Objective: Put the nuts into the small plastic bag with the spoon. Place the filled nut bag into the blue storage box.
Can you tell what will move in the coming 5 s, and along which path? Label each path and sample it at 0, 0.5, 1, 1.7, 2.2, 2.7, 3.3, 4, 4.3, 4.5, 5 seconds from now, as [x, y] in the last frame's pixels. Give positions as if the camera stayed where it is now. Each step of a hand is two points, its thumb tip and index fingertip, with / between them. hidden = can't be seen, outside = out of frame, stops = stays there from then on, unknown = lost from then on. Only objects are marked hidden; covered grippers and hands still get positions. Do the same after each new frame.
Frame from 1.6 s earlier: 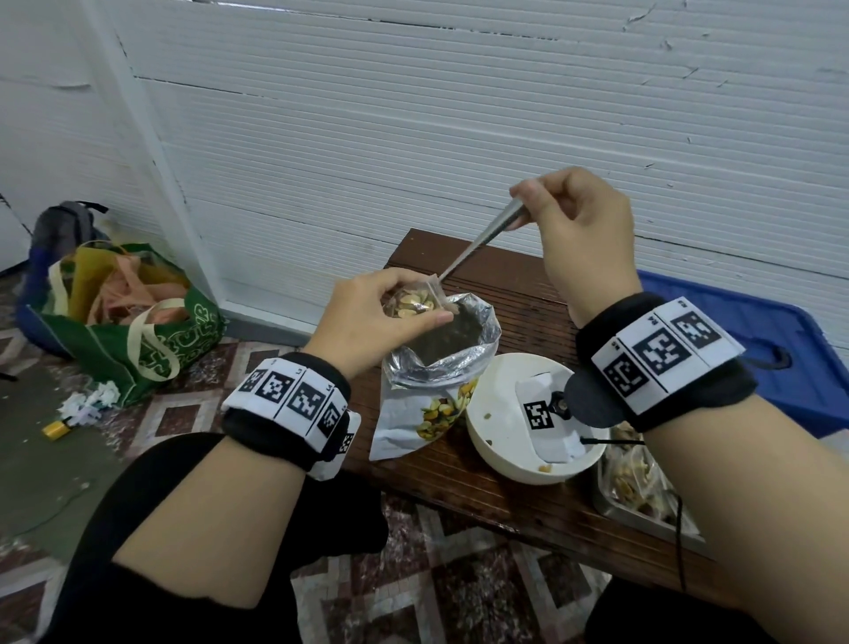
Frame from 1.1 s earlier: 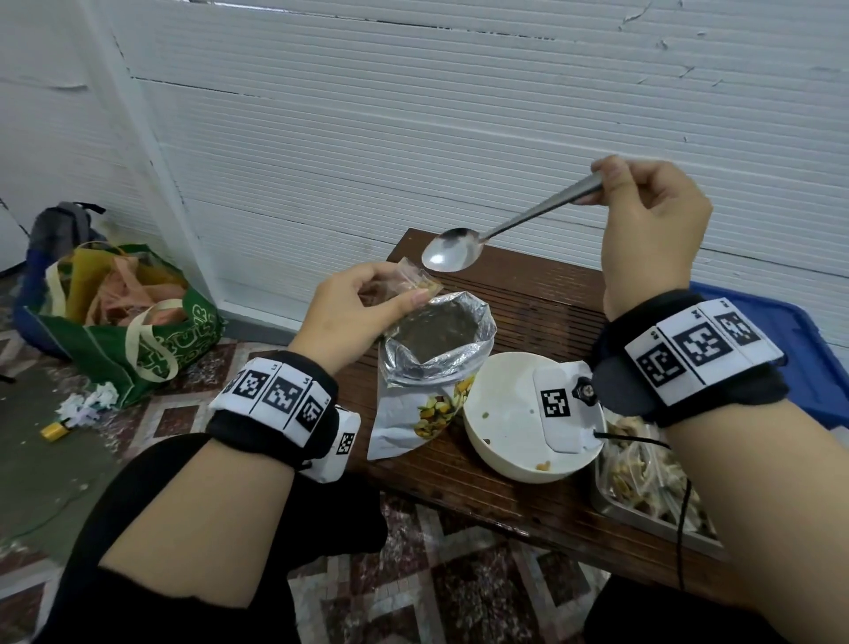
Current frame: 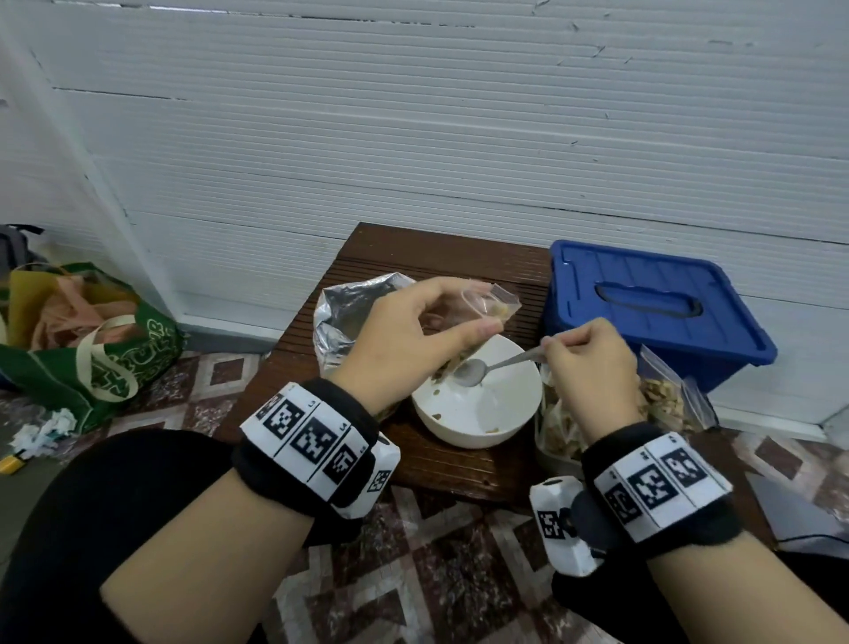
metal spoon: [501, 364] [492, 393] [489, 415] stops
small clear zip bag of nuts: [471, 316] [469, 363] [477, 374] [569, 368] [626, 359] [670, 386] [664, 421] [643, 435] stops
left hand: [496, 327]/[492, 293] [488, 354]/[480, 323] [496, 369]/[489, 338] [582, 363]/[582, 324] [626, 372]/[616, 341] [674, 403]/[660, 352] [686, 436]/[665, 383] [643, 422]/[627, 393] [645, 430]/[623, 389] [645, 423]/[617, 384] [478, 277]/[470, 272]
right hand: [552, 336]/[557, 345] [536, 378]/[523, 371] [524, 413]/[524, 414] [587, 329]/[586, 353] [628, 321]/[626, 348] [702, 345]/[682, 360] [684, 390]/[684, 395] [661, 395]/[673, 400] [666, 390]/[682, 390] [658, 383]/[672, 384] [552, 302]/[551, 311]

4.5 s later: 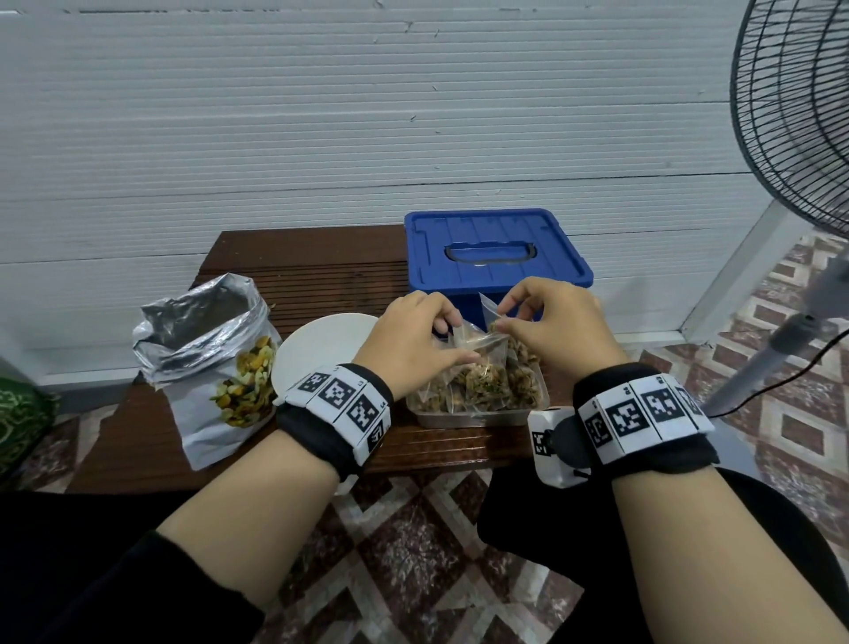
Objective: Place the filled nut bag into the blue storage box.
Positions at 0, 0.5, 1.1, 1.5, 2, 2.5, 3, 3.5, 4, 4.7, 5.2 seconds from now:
foil mixed nuts pouch: [212, 369] [212, 369] [211, 366] [205, 355] [196, 362] [188, 367] [198, 337] [193, 335] [193, 335] [179, 312] [180, 321]
left hand: [484, 359]/[458, 330] [289, 258]/[281, 255] [151, 293]/[152, 321] [164, 296]/[180, 308] [169, 325]/[165, 287] [154, 314]/[153, 274] [123, 326]/[139, 303] [133, 297]/[113, 265] [140, 300]/[122, 301] [113, 290]/[98, 274] [98, 292]/[77, 287]
right hand: [487, 321]/[496, 318] [358, 267]/[358, 276] [259, 270]/[256, 285] [243, 276]/[245, 289] [225, 302]/[236, 282] [226, 301]/[227, 270] [228, 264]/[242, 260] [266, 276]/[252, 250] [241, 271]/[256, 277] [254, 260]/[246, 259] [263, 251]/[260, 254]

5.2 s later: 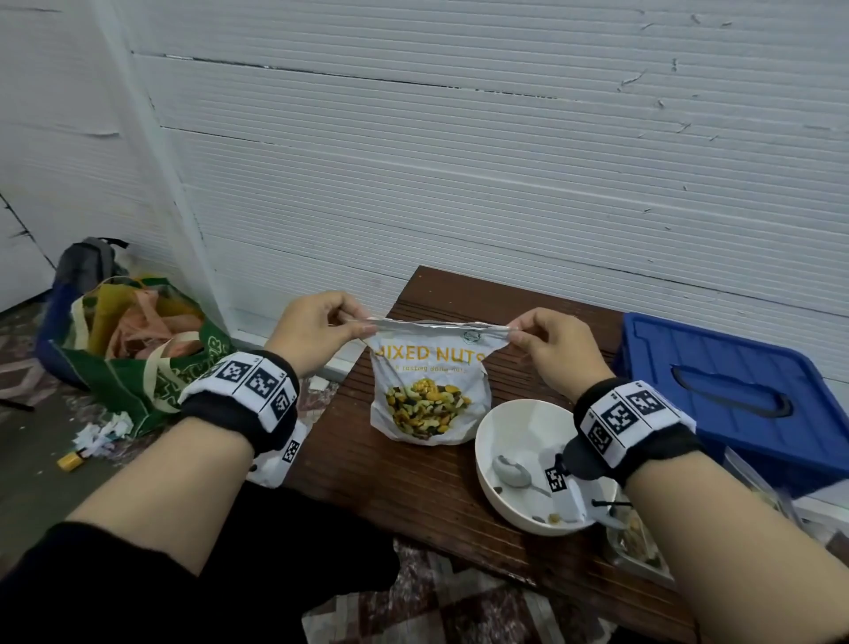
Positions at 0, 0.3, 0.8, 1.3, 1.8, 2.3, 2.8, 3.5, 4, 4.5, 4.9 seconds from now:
left hand: [376, 334]/[366, 328] [378, 329]/[371, 323] [375, 324]/[364, 325] [373, 329]/[363, 326] [400, 331]/[391, 326] [423, 337]/[415, 331] [425, 339]/[419, 334] [410, 338]/[400, 334] [422, 331]/[425, 322] stops
right hand: [511, 336]/[510, 339] [517, 330]/[513, 333] [494, 338]/[500, 345] [497, 338]/[497, 338] [480, 339]/[484, 341] [450, 338]/[458, 341] [431, 335]/[444, 340] [501, 346]/[499, 346] [535, 396]/[537, 376] [547, 526]/[572, 502] [537, 511]/[543, 528]

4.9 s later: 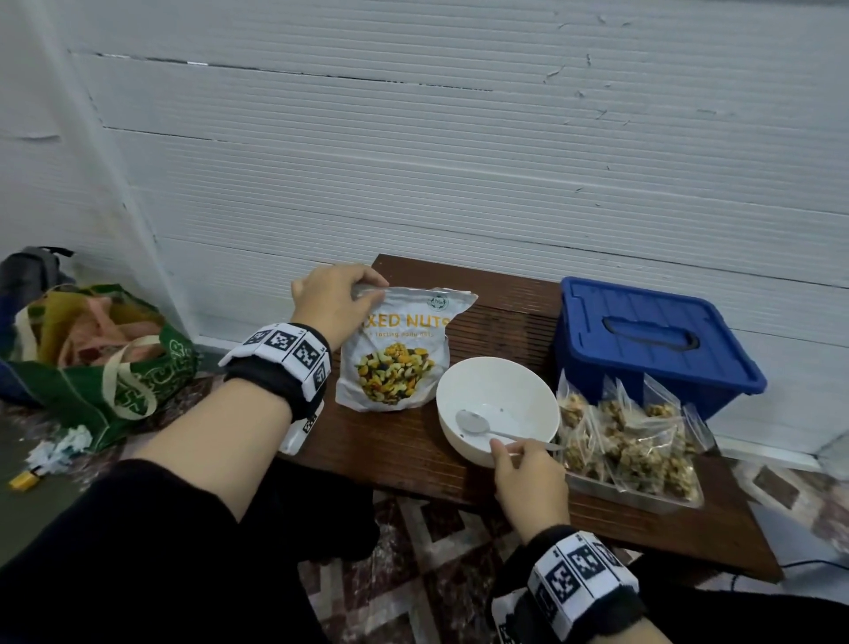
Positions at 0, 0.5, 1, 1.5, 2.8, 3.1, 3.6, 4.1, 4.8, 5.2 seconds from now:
metal spoon: [504, 434] [488, 422] [467, 408] [403, 376] hidden [384, 360] stops
foil mixed nuts pouch: [398, 347] [395, 329] [391, 315] [401, 282] stops
white bowl: [497, 410] [470, 401] [448, 396] [384, 364] [373, 350] stops
clear tray of bagged nuts: [630, 451] [630, 451] [630, 451] [630, 451] [630, 451] [630, 451] [631, 447] [619, 466] stops
blue storage box: [647, 384] [647, 384] [647, 384] [647, 384] [647, 384] [647, 384] [647, 384] [647, 384] [639, 388] [607, 401]
blue lid with handle: [653, 332] [653, 332] [653, 332] [653, 332] [653, 332] [653, 332] [653, 332] [653, 332] [650, 330] [618, 338]
left hand: [383, 290]/[385, 286] [384, 273]/[387, 274] [379, 264]/[380, 265] [392, 237]/[395, 237] [506, 299]/[517, 289] [558, 367]/[555, 357] [566, 368]/[563, 388] [553, 369]/[547, 394] [569, 320]/[551, 312] [543, 315]/[525, 309]
right hand: [494, 442]/[501, 458] [498, 438]/[498, 446] [496, 421]/[505, 399] [438, 371]/[432, 353] [578, 309]/[580, 310] [716, 356]/[708, 372] [691, 432]/[694, 445] [695, 425]/[691, 448] [743, 355]/[726, 352] [700, 355]/[703, 349]

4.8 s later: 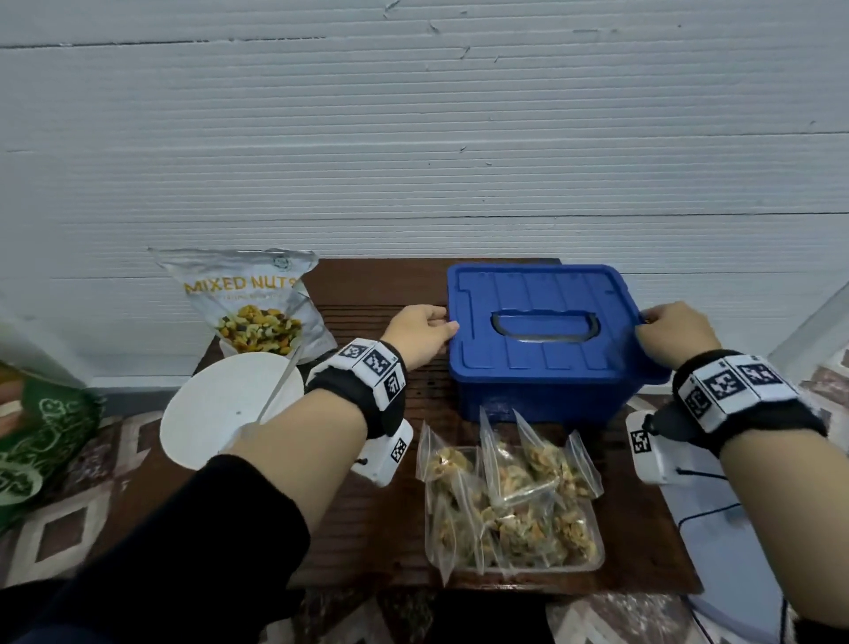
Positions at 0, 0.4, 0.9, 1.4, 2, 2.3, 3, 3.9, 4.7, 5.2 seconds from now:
small clear zip bag of nuts: [523, 528] [523, 528] [523, 528] [523, 528] [523, 528] [523, 528] [523, 528] [523, 528] [526, 504] [524, 454]
blue storage box: [547, 389] [514, 408] [504, 350] stops
blue lid with handle: [548, 323] [513, 339] [520, 276] [500, 195] [485, 263] [477, 278] [475, 268] stops
left hand: [454, 328]/[440, 315] [421, 328]/[405, 319] [425, 259]/[418, 255] [421, 204]/[421, 189] [425, 266]/[418, 253] [422, 269]/[415, 277] [415, 252]/[412, 266] [437, 388]/[434, 390] [516, 461]/[512, 468] [510, 410]/[510, 420]
right hand: [650, 338]/[635, 332] [605, 345]/[609, 333] [622, 289]/[621, 269] [582, 200]/[578, 188] [557, 274]/[551, 263] [536, 284]/[541, 278] [571, 248]/[572, 251] [532, 469]/[535, 462] [536, 453]/[543, 473] [547, 414]/[543, 400]

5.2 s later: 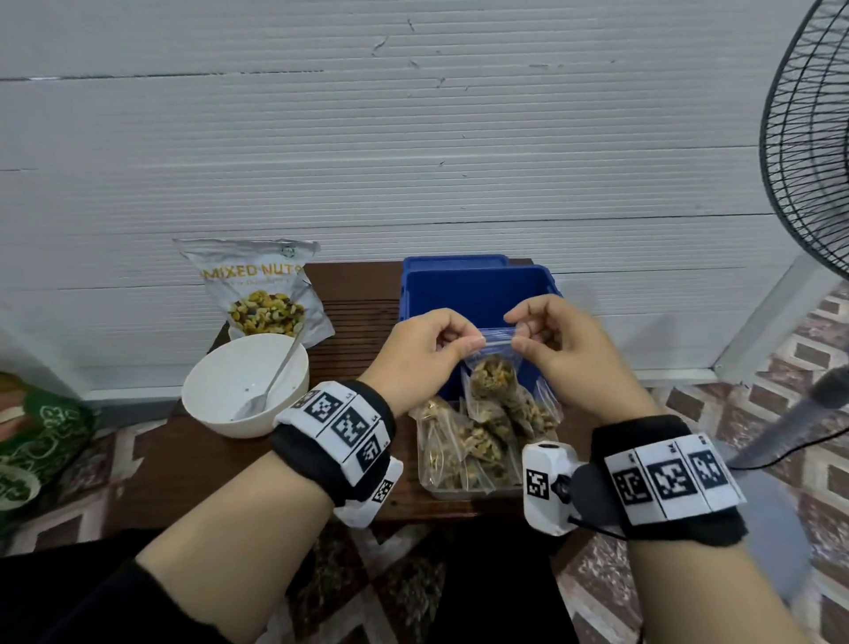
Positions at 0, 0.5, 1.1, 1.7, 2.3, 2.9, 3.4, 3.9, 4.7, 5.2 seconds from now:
small clear zip bag of nuts: [492, 369] [503, 363] [511, 344] [505, 284] [509, 273] [512, 306] [509, 306] [507, 327] [503, 353] [485, 325]
blue storage box: [480, 308] [480, 308] [480, 308] [480, 308] [480, 308] [480, 308] [480, 308] [480, 308] [478, 330] [480, 333]
left hand: [480, 338]/[481, 344] [493, 333]/[494, 328] [509, 318]/[518, 308] [504, 271]/[504, 261] [434, 259]/[436, 260] [409, 281]/[403, 267] stops
right hand: [510, 341]/[504, 322] [525, 338]/[535, 318] [526, 323]/[540, 296] [517, 273]/[533, 247] [517, 263]/[518, 261] [522, 295]/[514, 298] [526, 284]/[525, 279] [523, 320]/[517, 311] [494, 341]/[491, 335] [486, 324]/[481, 319]

